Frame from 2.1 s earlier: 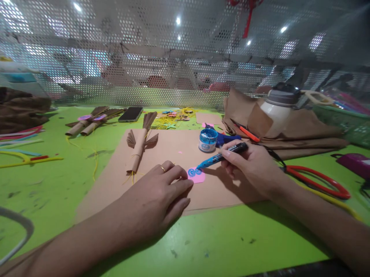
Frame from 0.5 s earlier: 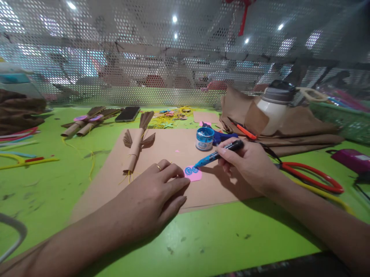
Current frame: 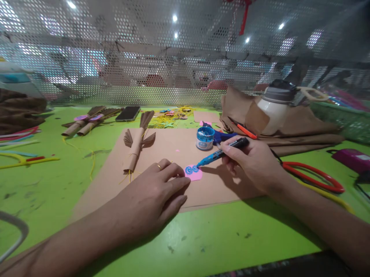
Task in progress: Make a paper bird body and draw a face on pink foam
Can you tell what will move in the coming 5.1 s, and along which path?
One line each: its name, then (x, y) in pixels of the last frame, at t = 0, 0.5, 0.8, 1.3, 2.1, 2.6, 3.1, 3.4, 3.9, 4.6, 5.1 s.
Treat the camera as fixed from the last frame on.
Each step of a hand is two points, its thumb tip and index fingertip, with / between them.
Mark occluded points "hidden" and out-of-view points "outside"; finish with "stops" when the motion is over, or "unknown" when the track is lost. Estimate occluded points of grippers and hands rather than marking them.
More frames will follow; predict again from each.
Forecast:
right hand: (219, 145)/(223, 155) (217, 148)/(222, 157) (222, 147)/(225, 154) (218, 153)/(221, 157) (220, 153)/(222, 157) (220, 154)/(223, 158) (221, 154)/(223, 159) (221, 153)/(224, 158) (222, 153)/(224, 157) stops

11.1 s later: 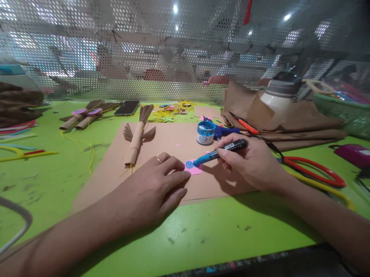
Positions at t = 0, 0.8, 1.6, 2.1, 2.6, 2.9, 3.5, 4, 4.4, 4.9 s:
blue and black marker pen: (220, 152) (221, 152) (237, 135) (230, 142) (223, 153) (222, 156) (224, 158) stops
right hand: (217, 151)/(218, 154) (219, 154)/(217, 154) (237, 130)/(238, 135) (231, 137)/(228, 140) (219, 147)/(220, 152) (217, 151)/(220, 158) (218, 157)/(218, 160) stops

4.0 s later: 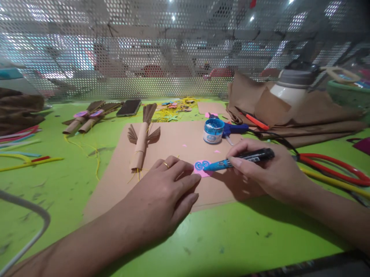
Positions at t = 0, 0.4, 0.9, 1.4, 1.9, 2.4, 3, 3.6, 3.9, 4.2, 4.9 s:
blue and black marker pen: (238, 161) (239, 160) (239, 160) (239, 160) (238, 160) (248, 154) (238, 159) stops
right hand: (230, 160)/(231, 163) (231, 160)/(232, 162) (230, 159)/(231, 161) (231, 159)/(230, 161) (231, 159)/(231, 162) (238, 152)/(239, 159) (231, 157)/(232, 162) stops

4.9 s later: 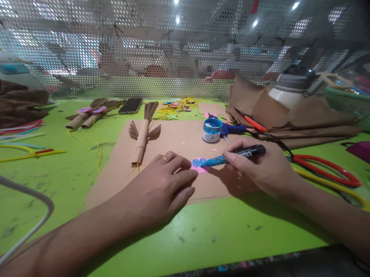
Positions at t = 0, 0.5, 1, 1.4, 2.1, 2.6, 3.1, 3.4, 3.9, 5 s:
blue and black marker pen: (232, 157) (233, 157) (236, 156) (233, 157) (233, 158) (236, 156) (235, 156) (236, 156) (235, 156) (247, 139)
right hand: (226, 155)/(227, 161) (226, 155)/(228, 160) (228, 153)/(230, 159) (226, 156)/(228, 160) (227, 156)/(228, 161) (228, 154)/(229, 160) (227, 154)/(230, 159) (227, 154)/(230, 160) (227, 154)/(229, 160) (245, 136)/(242, 137)

